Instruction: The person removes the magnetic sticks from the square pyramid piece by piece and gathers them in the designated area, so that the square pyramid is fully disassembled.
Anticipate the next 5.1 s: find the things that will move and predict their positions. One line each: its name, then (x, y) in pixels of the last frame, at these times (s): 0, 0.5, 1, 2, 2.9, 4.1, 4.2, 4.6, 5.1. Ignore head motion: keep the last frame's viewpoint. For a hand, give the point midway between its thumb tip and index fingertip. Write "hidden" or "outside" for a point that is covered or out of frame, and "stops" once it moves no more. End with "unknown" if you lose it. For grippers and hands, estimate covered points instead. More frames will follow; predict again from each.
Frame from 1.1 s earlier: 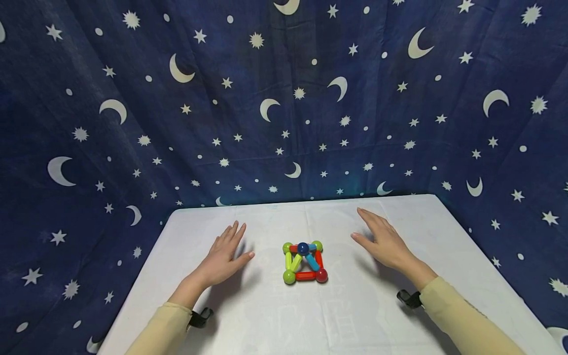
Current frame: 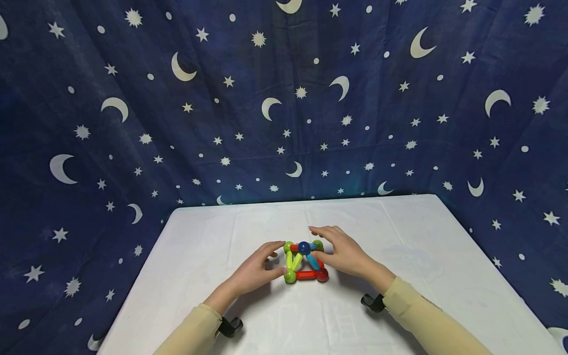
left hand: (288, 257) (294, 257) (296, 257) (296, 269) stops
right hand: (311, 242) (307, 248) (306, 249) stops

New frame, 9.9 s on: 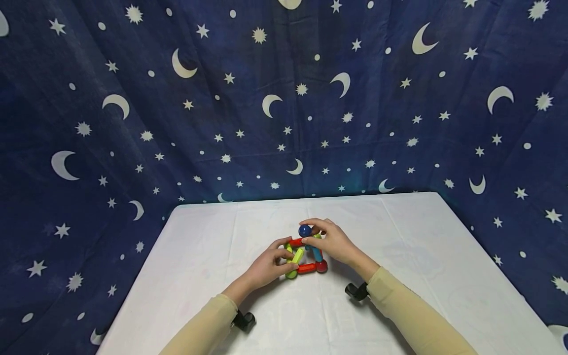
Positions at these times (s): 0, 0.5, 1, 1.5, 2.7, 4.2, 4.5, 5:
dark blue magnetic ball: (304, 231) (308, 226) (317, 222) (339, 212) (361, 220) stops
right hand: (302, 233) (306, 228) (317, 223) (340, 213) (362, 220) (366, 207) (354, 208) (331, 230)

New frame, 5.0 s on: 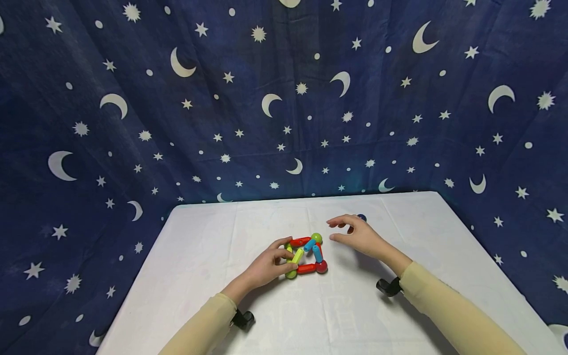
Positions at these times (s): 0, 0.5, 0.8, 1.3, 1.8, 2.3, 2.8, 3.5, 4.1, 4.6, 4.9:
light blue magnetic stick: (318, 253) (318, 253) (318, 253) (318, 254) (318, 254) (317, 253) (318, 253) (319, 248) (325, 238) (349, 217) (372, 211)
right hand: (331, 230) (326, 249) (323, 254) (321, 257) (319, 259) (319, 260) (319, 260) (318, 253) (327, 242) (351, 222) (375, 214)

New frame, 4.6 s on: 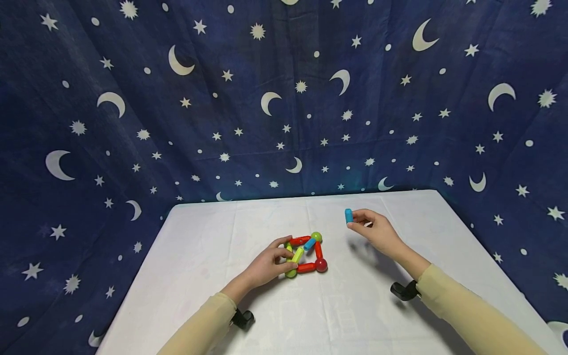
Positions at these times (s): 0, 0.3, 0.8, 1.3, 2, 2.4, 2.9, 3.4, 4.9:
light blue magnetic stick: (349, 216) (372, 210) (400, 217) (404, 228) stops
right hand: (351, 221) (375, 213) (404, 217) (409, 229) (407, 231) (408, 228) (405, 210) (372, 211) (311, 245)

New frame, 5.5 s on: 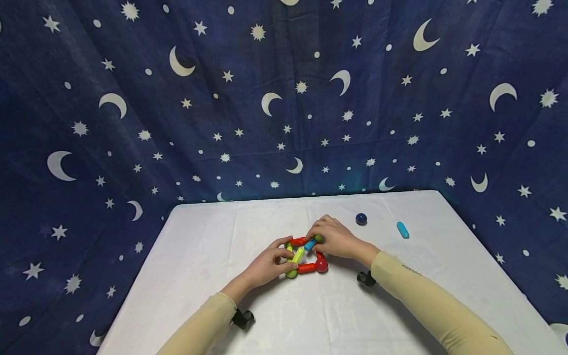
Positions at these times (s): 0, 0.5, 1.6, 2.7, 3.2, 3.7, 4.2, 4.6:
light blue magnetic stick: (310, 245) (310, 244) (312, 235) (313, 227) (317, 221) (340, 207) (388, 202) (408, 206)
right hand: (311, 247) (311, 248) (312, 239) (313, 230) (318, 224) (342, 209) (392, 201) (413, 207)

